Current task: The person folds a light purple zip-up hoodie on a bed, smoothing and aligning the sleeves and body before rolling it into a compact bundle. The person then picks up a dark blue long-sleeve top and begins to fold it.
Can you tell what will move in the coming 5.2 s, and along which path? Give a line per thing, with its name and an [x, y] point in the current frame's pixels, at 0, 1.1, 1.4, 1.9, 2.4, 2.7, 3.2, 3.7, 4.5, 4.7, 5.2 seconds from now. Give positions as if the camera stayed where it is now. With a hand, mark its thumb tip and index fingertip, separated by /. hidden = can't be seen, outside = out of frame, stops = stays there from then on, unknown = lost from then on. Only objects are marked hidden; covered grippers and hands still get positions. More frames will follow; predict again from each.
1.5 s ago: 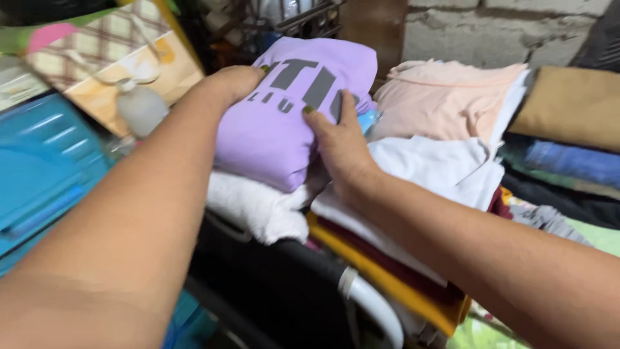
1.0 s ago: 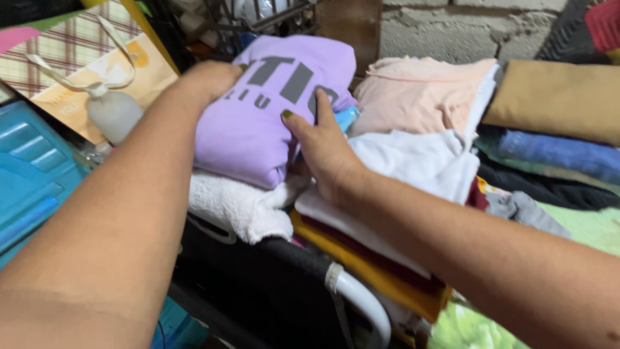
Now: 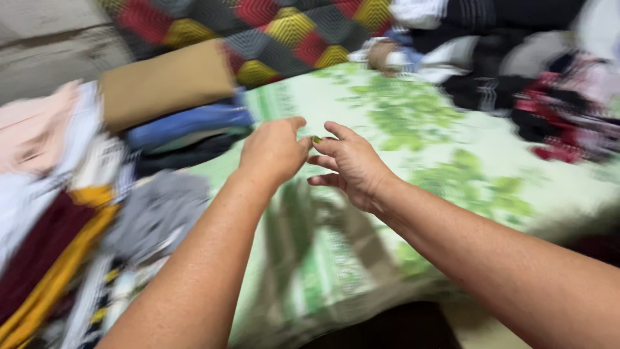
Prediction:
dark blue long-sleeve top: hidden outside outside outside outside outside [322, 122] [335, 132] [301, 128] [322, 128] [323, 150]
left hand: [309, 142]/[301, 123] outside outside outside outside outside [212, 107]/[226, 103] [216, 148]/[215, 146] [261, 182]/[249, 159] [252, 184]/[248, 173] [271, 227]/[270, 227]
right hand: [318, 144]/[327, 125] outside outside outside outside outside [411, 120]/[403, 121] [449, 65]/[444, 74] [399, 85]/[387, 88] [473, 76]/[465, 78] [379, 115]/[377, 103]

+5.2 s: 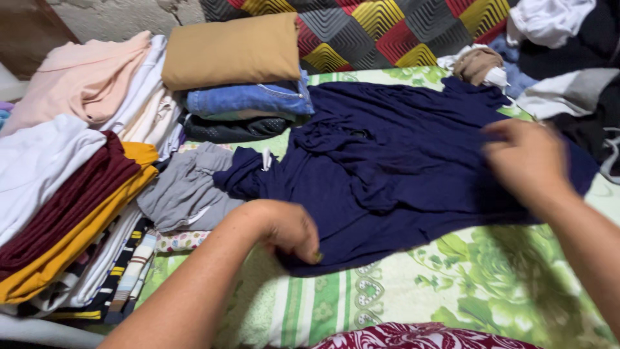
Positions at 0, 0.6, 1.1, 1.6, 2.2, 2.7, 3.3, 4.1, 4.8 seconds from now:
dark blue long-sleeve top: [397, 174] [410, 171] [406, 175] [406, 167] [420, 174] [410, 160] [424, 163] [430, 191] [440, 202]
left hand: [310, 253]/[309, 248] [324, 194]/[320, 170] [289, 172]/[292, 171] [288, 160]/[283, 155] [308, 137]/[297, 125] [300, 160]/[302, 147] [314, 181]/[310, 161] [263, 182]/[274, 163] [340, 196]/[342, 183]
right hand: [489, 151]/[491, 132] [550, 165]/[547, 167] [477, 146]/[478, 130] [538, 186]/[554, 188] [483, 162]/[481, 156] [487, 160]/[487, 162] [468, 180]/[476, 175] [549, 209]/[537, 206] [536, 126]/[536, 122]

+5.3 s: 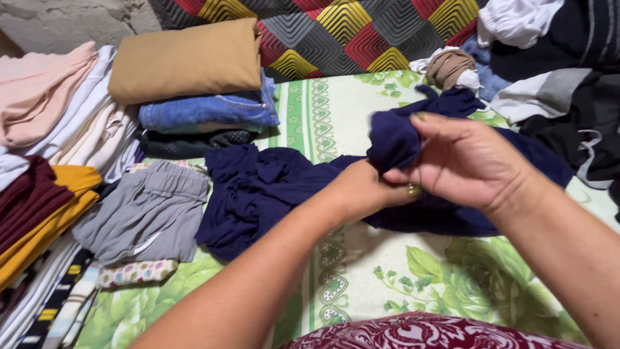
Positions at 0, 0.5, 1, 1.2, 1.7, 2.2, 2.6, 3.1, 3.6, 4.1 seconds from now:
dark blue long-sleeve top: [373, 165] [340, 156] [362, 150] [362, 147] [382, 187] [381, 204] [367, 218] [348, 127] [361, 155] [403, 170]
left hand: [408, 188]/[398, 163] [266, 31]/[292, 39] [286, 145]/[278, 144] [314, 185]/[294, 156] [318, 197]/[302, 197] [285, 220]/[284, 208] [341, 240]/[343, 203] [314, 50]/[305, 43] [321, 186]/[323, 171] [299, 192]/[278, 156]
right hand: [426, 117]/[411, 123] [492, 185]/[482, 172] [499, 146]/[497, 133] [421, 186]/[413, 162] [508, 189]/[495, 188] [501, 195]/[502, 194] [423, 233]/[413, 214] [503, 75]/[506, 69] [451, 160]/[450, 128] [551, 142]/[546, 130]

